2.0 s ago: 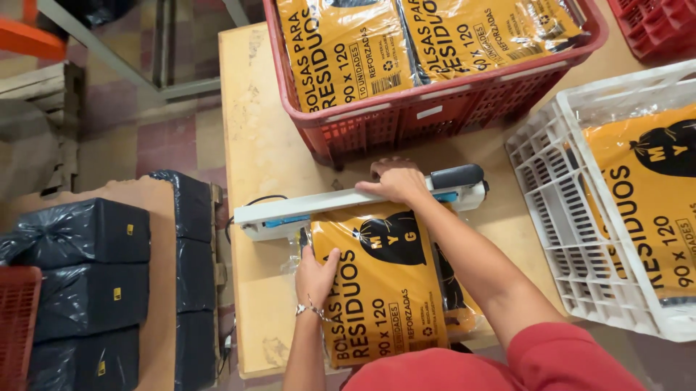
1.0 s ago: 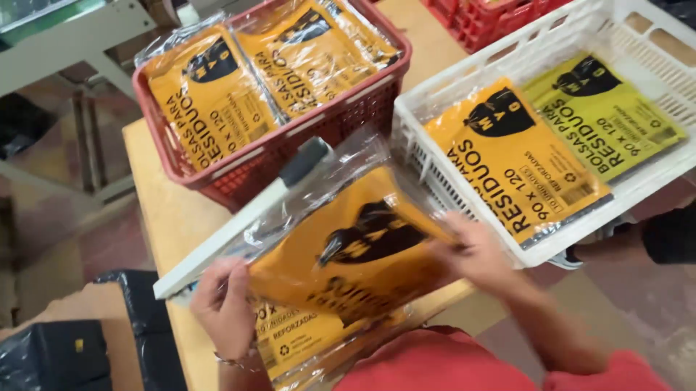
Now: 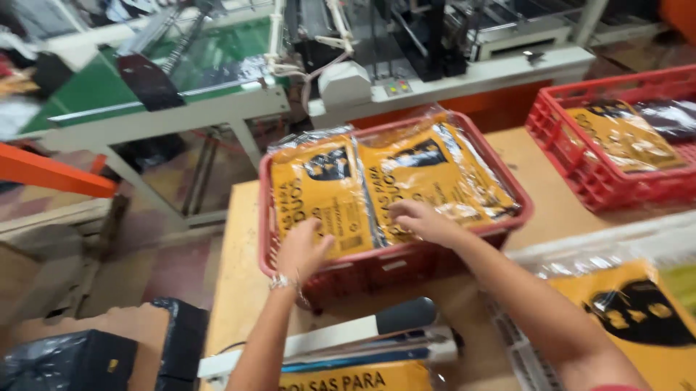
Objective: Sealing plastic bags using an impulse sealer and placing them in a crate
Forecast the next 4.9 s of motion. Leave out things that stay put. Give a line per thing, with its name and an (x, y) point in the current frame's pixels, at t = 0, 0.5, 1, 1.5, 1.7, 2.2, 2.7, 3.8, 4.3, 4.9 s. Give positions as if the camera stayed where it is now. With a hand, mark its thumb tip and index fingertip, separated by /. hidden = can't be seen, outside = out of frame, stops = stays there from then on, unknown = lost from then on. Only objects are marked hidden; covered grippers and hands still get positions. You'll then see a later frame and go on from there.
white impulse sealer with grey-handled lever: (332, 341) (332, 341) (332, 341) (332, 341) (332, 341) (332, 341) (332, 341) (332, 341) (332, 341) (321, 352)
orange pack of garbage bags: (321, 195) (317, 198) (228, 188) outside outside outside outside outside outside outside
left hand: (332, 239)/(322, 226) (263, 367)/(266, 365) (229, 345)/(218, 305) outside outside (280, 375)/(283, 375) (279, 382)/(280, 378) (278, 384)/(276, 383) (275, 376)/(276, 370) (279, 370)/(271, 378)
right hand: (404, 222)/(393, 210) (327, 198)/(348, 192) (303, 273)/(315, 256) outside outside (390, 355)/(389, 351) (374, 370)/(376, 368) (388, 354)/(386, 349) (384, 346)/(382, 349) (315, 328)/(330, 326)

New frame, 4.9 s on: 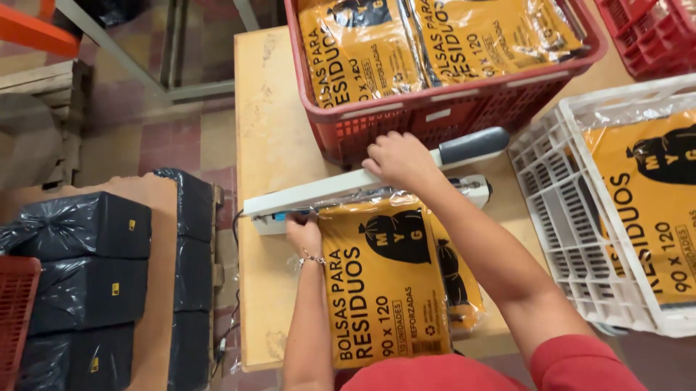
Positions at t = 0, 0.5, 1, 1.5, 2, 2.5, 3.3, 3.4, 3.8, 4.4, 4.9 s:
white impulse sealer with grey-handled lever: (370, 182) (365, 196) (366, 197) (366, 196) (366, 193) (371, 182) stops
orange pack of garbage bags: (384, 280) (382, 287) (383, 289) (383, 290) (379, 280) (382, 273) outside outside (618, 219) (649, 210) (649, 210)
orange pack of garbage bags: (489, 30) (489, 30) (489, 30) (489, 30) (489, 30) (489, 30) (489, 30) (489, 30) (489, 30) outside (450, 106)
left hand: (314, 210)/(307, 216) (323, 225)/(310, 226) (342, 236)/(328, 249) (341, 237)/(326, 250) (344, 238)/(327, 246) (345, 275)/(337, 270) (418, 136)/(419, 138) (414, 113)/(414, 114) (407, 43)/(404, 53) outside (426, 177)/(402, 146)
right hand: (365, 160)/(378, 160) (364, 178)/(380, 179) (364, 180)/(381, 179) (364, 179)/(379, 183) (372, 167)/(378, 176) (444, 275)/(451, 246) outside outside (658, 131)/(686, 125) (560, 91)/(575, 61) (517, 132)/(531, 96)

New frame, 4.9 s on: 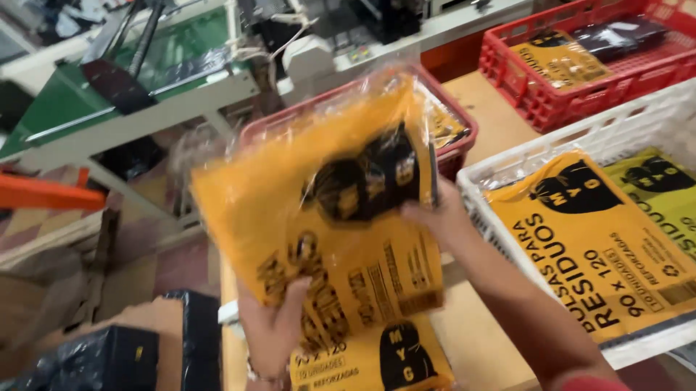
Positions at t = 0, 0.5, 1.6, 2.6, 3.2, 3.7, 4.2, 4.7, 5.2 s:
white impulse sealer with grey-handled lever: (331, 272) (331, 272) (331, 272) (331, 272) (331, 272) (325, 281) (327, 286) stops
orange pack of garbage bags: (326, 212) (349, 382) (354, 370) (347, 371) (343, 368) (356, 370) (341, 368) (337, 366) (334, 366)
left hand: (298, 270)/(282, 250) (310, 365)/(303, 363) (287, 311)/(282, 308) (285, 322)/(292, 317) (290, 316)/(285, 305) (288, 316)/(280, 317) (308, 340)/(303, 350) (315, 349)/(308, 354) (314, 345)/(296, 350)
right hand: (400, 214)/(406, 185) (384, 347)/(378, 326) (369, 272)/(369, 268) (379, 277)/(375, 276) (371, 275)/(370, 273) (310, 271)/(335, 267) (316, 277)/(337, 268) stops

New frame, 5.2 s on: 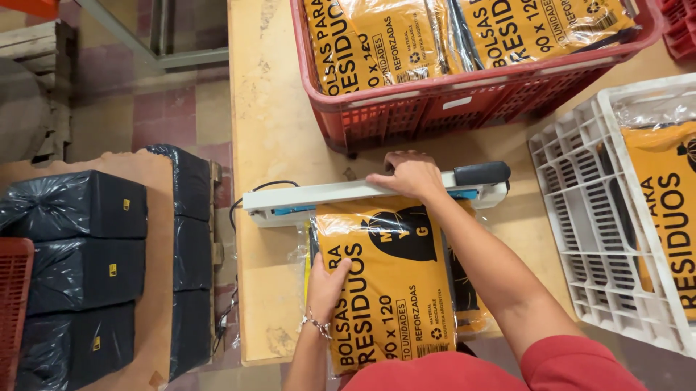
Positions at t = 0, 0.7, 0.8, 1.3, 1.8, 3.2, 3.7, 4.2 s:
orange pack of garbage bags: (385, 285) (388, 288) (397, 295) (528, 299) outside outside stops
orange pack of garbage bags: (372, 38) (372, 38) (372, 38) (372, 38) (372, 38) outside (267, 346) (350, 331)
left hand: (359, 255)/(327, 251) (355, 288)/(338, 263) (360, 305)/(346, 287) (378, 257)/(382, 260) (447, 105)/(451, 107) (318, 232)/(312, 221) (301, 351)/(283, 311) (359, 338)/(348, 297)
right hand: (369, 178)/(389, 172) (444, 238)/(459, 195) (448, 281)/(462, 226) (649, 334)/(640, 316) outside outside unknown

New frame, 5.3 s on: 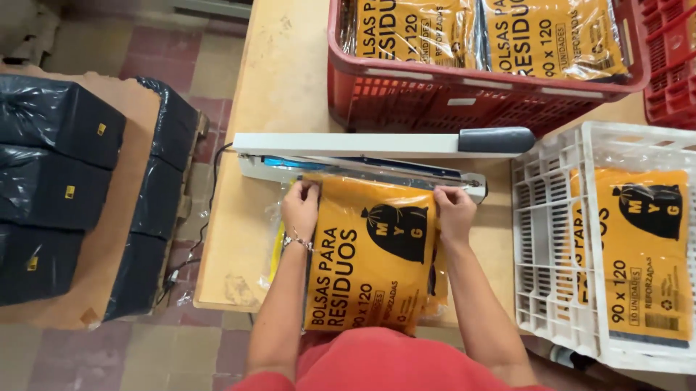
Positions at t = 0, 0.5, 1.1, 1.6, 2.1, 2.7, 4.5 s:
white impulse sealer with grey-handled lever: (375, 152) (375, 152) (373, 160) (363, 176) (363, 177) (364, 176) (383, 162)
orange pack of garbage bags: (413, 27) (413, 27) (413, 27) (413, 27) (413, 27) (413, 27) (428, 7)
left hand: (317, 189)/(318, 188) (306, 178)/(316, 167) (302, 174)/(294, 172) (318, 202)/(304, 199) (330, 217)/(321, 219) (331, 218)/(320, 217) (418, 30)/(399, 4)
right hand: (436, 190)/(438, 188) (428, 177)/(423, 176) (378, 138)/(397, 145) (374, 160)/(389, 158) stops

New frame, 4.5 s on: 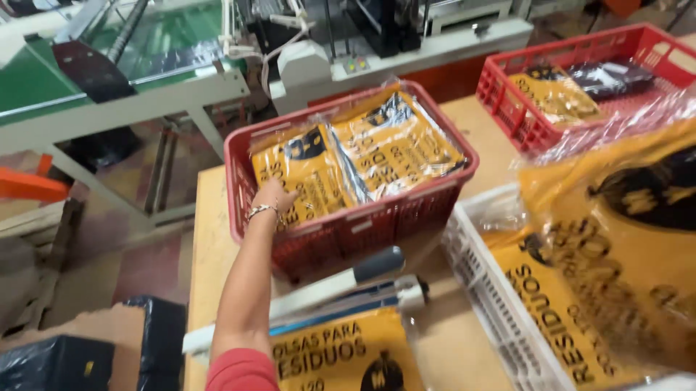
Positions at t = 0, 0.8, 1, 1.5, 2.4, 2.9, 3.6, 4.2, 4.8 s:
white impulse sealer with grey-handled lever: (304, 302) (304, 302) (304, 302) (304, 302) (304, 302) (304, 302) (304, 302) (304, 302) (299, 315)
orange pack of garbage bags: (302, 174) (296, 151) (259, 110) outside outside outside outside outside outside
left hand: (296, 194)/(278, 182) (271, 135)/(264, 139) (228, 159)/(208, 161) outside (269, 340)/(266, 347) outside/(394, 386) (263, 349)/(260, 348) (259, 344)/(260, 334) (257, 341)/(250, 346)

